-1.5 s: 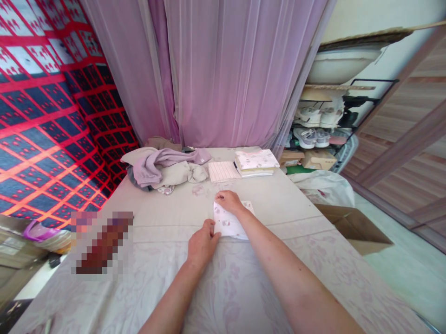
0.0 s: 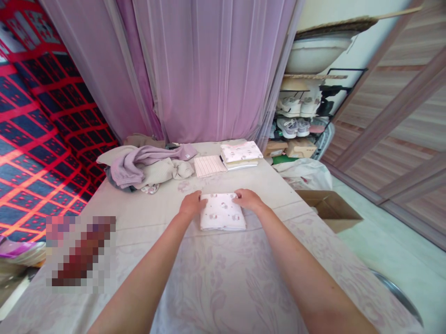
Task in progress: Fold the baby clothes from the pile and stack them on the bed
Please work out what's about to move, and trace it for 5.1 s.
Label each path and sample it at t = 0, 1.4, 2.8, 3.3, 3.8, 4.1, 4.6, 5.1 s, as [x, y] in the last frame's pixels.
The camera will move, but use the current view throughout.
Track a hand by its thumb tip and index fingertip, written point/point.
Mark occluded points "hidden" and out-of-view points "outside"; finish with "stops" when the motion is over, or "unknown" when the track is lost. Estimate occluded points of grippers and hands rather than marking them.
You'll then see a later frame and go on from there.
left hand: [205, 201]/[202, 195] [210, 230]/[211, 229] [215, 221]/[214, 221] [222, 225]/[222, 209] [221, 220]/[222, 209] [217, 213]/[213, 201] [216, 214]/[213, 201] [201, 216]/[196, 207]
right hand: [235, 201]/[235, 201] [245, 220]/[236, 216] [242, 216]/[237, 209] [242, 216]/[237, 212] [242, 209]/[235, 203] [221, 208]/[217, 197] [220, 210]/[217, 199] [235, 211]/[239, 214]

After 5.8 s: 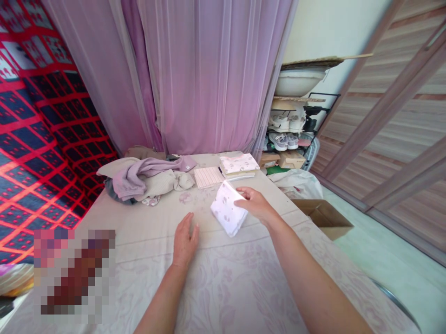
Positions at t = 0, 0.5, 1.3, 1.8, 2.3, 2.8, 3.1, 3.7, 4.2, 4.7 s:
white printed baby garment: [229, 208] [214, 225] [216, 223] [219, 222] [213, 223] [215, 224] [218, 225] [223, 222] [212, 222] [212, 210]
left hand: [196, 224]/[193, 214] [191, 224]/[194, 224] [203, 232]/[200, 241] [207, 229]/[208, 215] [221, 234]/[210, 215] [200, 230]/[195, 234] [199, 231]/[197, 232] [211, 221]/[209, 218] [201, 212]/[199, 213] [208, 205]/[201, 202]
right hand: [236, 203]/[233, 191] [226, 218]/[222, 217] [235, 217]/[234, 214] [234, 213]/[231, 207] [219, 216]/[213, 207] [232, 215]/[230, 216] [233, 216]/[233, 216] [241, 218]/[234, 210] [236, 208]/[233, 204] [241, 204]/[238, 204]

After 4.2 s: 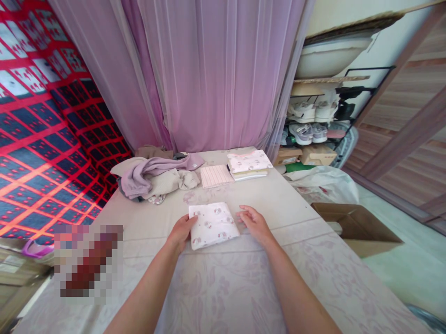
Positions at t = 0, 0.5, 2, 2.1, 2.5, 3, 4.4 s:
white printed baby garment: [213, 225] [211, 214] [214, 163] [212, 154] [214, 170] [214, 171] [217, 172]
left hand: [201, 214]/[201, 214] [206, 209]/[201, 203] [208, 158]/[207, 157] [207, 154]/[207, 153] [211, 176]/[209, 171] [209, 175]/[203, 163] [220, 174]/[216, 166]

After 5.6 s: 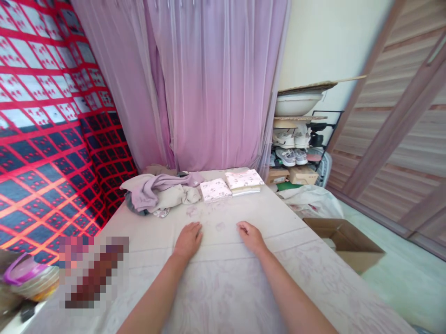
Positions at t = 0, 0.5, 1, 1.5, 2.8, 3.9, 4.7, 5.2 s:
left hand: [201, 235]/[202, 227] [196, 263]/[194, 246] [194, 264]/[193, 248] [195, 264]/[193, 248] [195, 269]/[195, 251] [197, 252]/[196, 239] [196, 243]/[195, 232] [195, 244]/[195, 233]
right hand: [240, 230]/[235, 227] [248, 255]/[239, 252] [248, 259]/[240, 256] [249, 258]/[240, 256] [227, 237]/[224, 238] [224, 233]/[219, 230] [208, 205]/[205, 205] [210, 187]/[211, 182]

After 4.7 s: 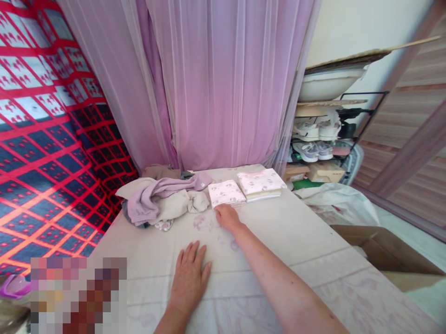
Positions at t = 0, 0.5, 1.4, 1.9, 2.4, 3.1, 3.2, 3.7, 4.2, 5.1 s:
lilac baby pants: [157, 191] [157, 191] [157, 191] [157, 191] [159, 190] [214, 234] [213, 233] [179, 235] [191, 235] [239, 222]
left hand: [207, 263]/[205, 247] [206, 264]/[206, 248] [206, 262]/[205, 247] [175, 236]/[171, 222] [152, 207]/[147, 207] [219, 263]/[221, 265] [198, 257]/[200, 257] [123, 256]/[124, 246] [171, 266]/[173, 246] [199, 257]/[197, 230]
right hand: [219, 213]/[215, 211] [221, 190]/[222, 183] [225, 227]/[224, 216] [246, 246]/[241, 239] [246, 244]/[240, 242] [246, 247]/[239, 244] [245, 247]/[238, 244] [233, 252]/[227, 241] [199, 277]/[192, 252] [280, 244]/[279, 224]

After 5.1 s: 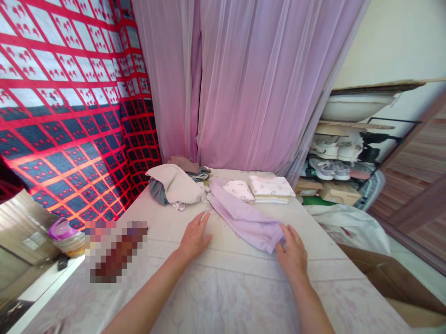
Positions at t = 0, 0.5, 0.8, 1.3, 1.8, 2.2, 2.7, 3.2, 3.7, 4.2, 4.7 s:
lilac baby pants: [244, 219] [247, 217] [258, 241] [275, 260] [249, 227] [233, 247] [232, 239] [232, 241] [248, 214] [238, 210] [239, 240]
left hand: [208, 236]/[209, 214] [219, 225]/[229, 209] [218, 218]/[226, 204] [226, 206]/[230, 205] [193, 205]/[203, 203] [201, 261]/[205, 255] [198, 219]/[194, 221] [192, 223]/[191, 222] [189, 205]/[190, 205] [188, 218]/[195, 215] [177, 220]/[173, 214]
right hand: [280, 242]/[282, 225] [268, 243]/[263, 242] [294, 258]/[288, 264] [357, 274]/[342, 274] [323, 252]/[315, 245] [303, 270]/[299, 271] [285, 233]/[284, 237] [282, 235]/[283, 237] [312, 207]/[305, 202] [310, 232]/[304, 229] [318, 246]/[314, 239]

